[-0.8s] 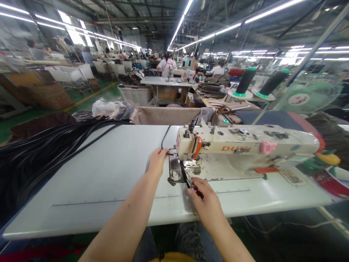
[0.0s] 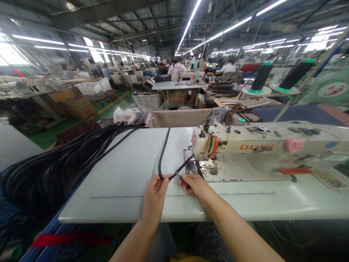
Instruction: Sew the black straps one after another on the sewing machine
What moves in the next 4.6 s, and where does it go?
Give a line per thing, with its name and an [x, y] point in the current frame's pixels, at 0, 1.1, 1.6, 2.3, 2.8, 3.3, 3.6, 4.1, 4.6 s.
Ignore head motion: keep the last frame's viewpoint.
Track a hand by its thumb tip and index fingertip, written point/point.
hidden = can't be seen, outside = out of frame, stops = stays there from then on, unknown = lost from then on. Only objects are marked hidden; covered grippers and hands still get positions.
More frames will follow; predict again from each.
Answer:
black strap: [162, 153] [100, 152] [104, 150] [110, 148] hidden hidden hidden hidden hidden
black strap: [197, 166] [195, 157] [195, 158] [196, 163] [199, 173] [203, 185] [202, 182] [200, 176] [198, 167]
small thread snips: [182, 179] [206, 194] [207, 191] [205, 193] [205, 196] [221, 191] [218, 189] stops
left hand: [168, 177]/[167, 178] [55, 179]/[58, 177] unknown
right hand: [180, 171]/[179, 183] [205, 188]/[202, 177] [204, 187]/[202, 175] [205, 189]/[203, 177] [206, 194]/[203, 179] [216, 185]/[214, 178] [219, 189]/[214, 180] stops

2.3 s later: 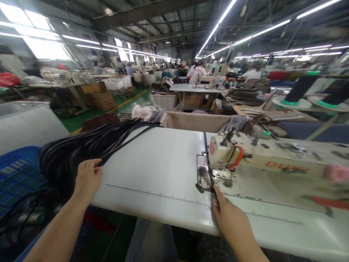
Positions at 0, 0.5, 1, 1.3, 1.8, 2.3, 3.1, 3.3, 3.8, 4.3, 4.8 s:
black strap: [210, 171] [213, 183] [216, 196] [215, 193] [214, 186] [212, 176] [208, 146] [208, 145] [208, 142] [205, 142] [196, 144]
small thread snips: [216, 205] [216, 209] [235, 207] [232, 204] [232, 205] [230, 206] stops
left hand: [101, 165]/[102, 161] [208, 195]/[211, 182] [218, 203]/[214, 184] [219, 205]/[213, 182] [216, 201]/[214, 184] [217, 202]/[214, 184] [212, 191]/[213, 179] [210, 188]/[212, 177] [206, 174]/[209, 172] [209, 166]/[213, 162] [204, 171]/[206, 171]
right hand: [217, 200]/[215, 187] [217, 206]/[215, 189] [230, 200]/[228, 191] [233, 204]/[228, 193] [233, 205]/[228, 196] [234, 206]/[228, 196] [234, 206]/[227, 197] [234, 207]/[228, 197] [235, 208]/[228, 198] stops

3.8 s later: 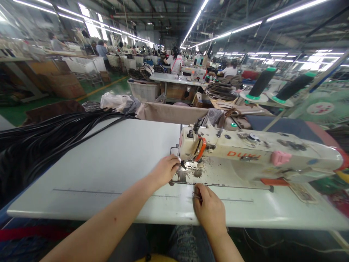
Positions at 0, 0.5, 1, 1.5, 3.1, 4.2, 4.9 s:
black strap: [181, 134] [178, 134] [170, 136] [166, 141] [180, 196] [180, 198] [180, 200]
left hand: [177, 166]/[182, 163] [181, 157]/[186, 153] [177, 163]/[179, 162] [176, 167]/[178, 166] [183, 190]/[183, 185] stops
right hand: [201, 195]/[196, 187] [201, 196]/[197, 187] [202, 196]/[196, 187] [201, 196]/[196, 187] outside outside outside

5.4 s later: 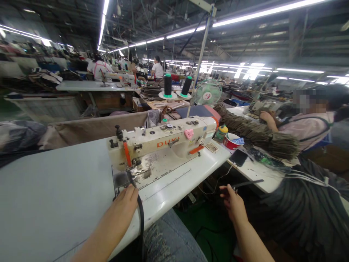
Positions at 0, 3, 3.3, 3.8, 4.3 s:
black strap: [141, 211] [124, 165] [115, 148] [117, 144] [118, 140]
black strap: [243, 184] [158, 188] [158, 190] [148, 194] [138, 193]
left hand: [132, 199]/[139, 191] [131, 192]/[136, 183] [130, 186]/[134, 177] [124, 169]/[126, 161] [128, 159]/[124, 153]
right hand: [226, 183]/[222, 187] [163, 203]/[164, 204] [161, 204]/[163, 206] [153, 205]/[151, 192] [142, 199]/[140, 190]

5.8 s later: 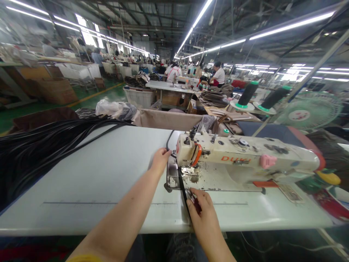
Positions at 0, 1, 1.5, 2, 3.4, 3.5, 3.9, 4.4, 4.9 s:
black strap: [168, 140] [144, 157] [144, 162] [118, 156] [40, 171] [53, 162] hidden hidden hidden
black strap: [183, 189] [179, 174] [178, 172] [179, 170] [178, 166] [179, 167] [179, 173] [180, 183] [181, 190]
small thread snips: [195, 202] [160, 187] [178, 194] [183, 202] [184, 200] [185, 200] [183, 201] [188, 202] [194, 197]
left hand: [171, 150]/[171, 153] [145, 187]/[144, 184] [134, 188]/[136, 196] [82, 181]/[87, 176] outside outside [104, 171]/[103, 177] [178, 189]/[182, 180] [181, 191]/[181, 179]
right hand: [191, 198]/[189, 189] [159, 179]/[155, 190] [180, 193]/[179, 184] [186, 199]/[183, 184] [184, 195]/[182, 183] [184, 196]/[182, 183] [186, 199]/[183, 184] [183, 198]/[183, 187] [193, 193]/[190, 185]

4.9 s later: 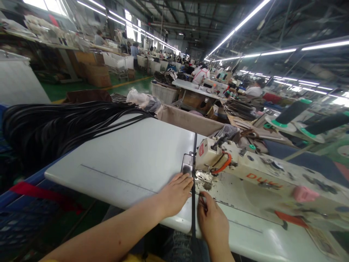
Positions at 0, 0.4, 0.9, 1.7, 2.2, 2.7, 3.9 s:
black strap: [194, 193] [193, 181] [194, 166] [197, 146] [198, 141] [184, 140] [177, 150]
left hand: [193, 195]/[194, 182] [188, 193]/[195, 184] [186, 192]/[193, 183] [187, 183]/[194, 176] [192, 167]/[197, 165] [193, 166]/[194, 164] [187, 181]/[190, 179]
right hand: [203, 201]/[201, 192] [204, 203]/[201, 193] [205, 205]/[201, 194] [205, 208]/[201, 198] stops

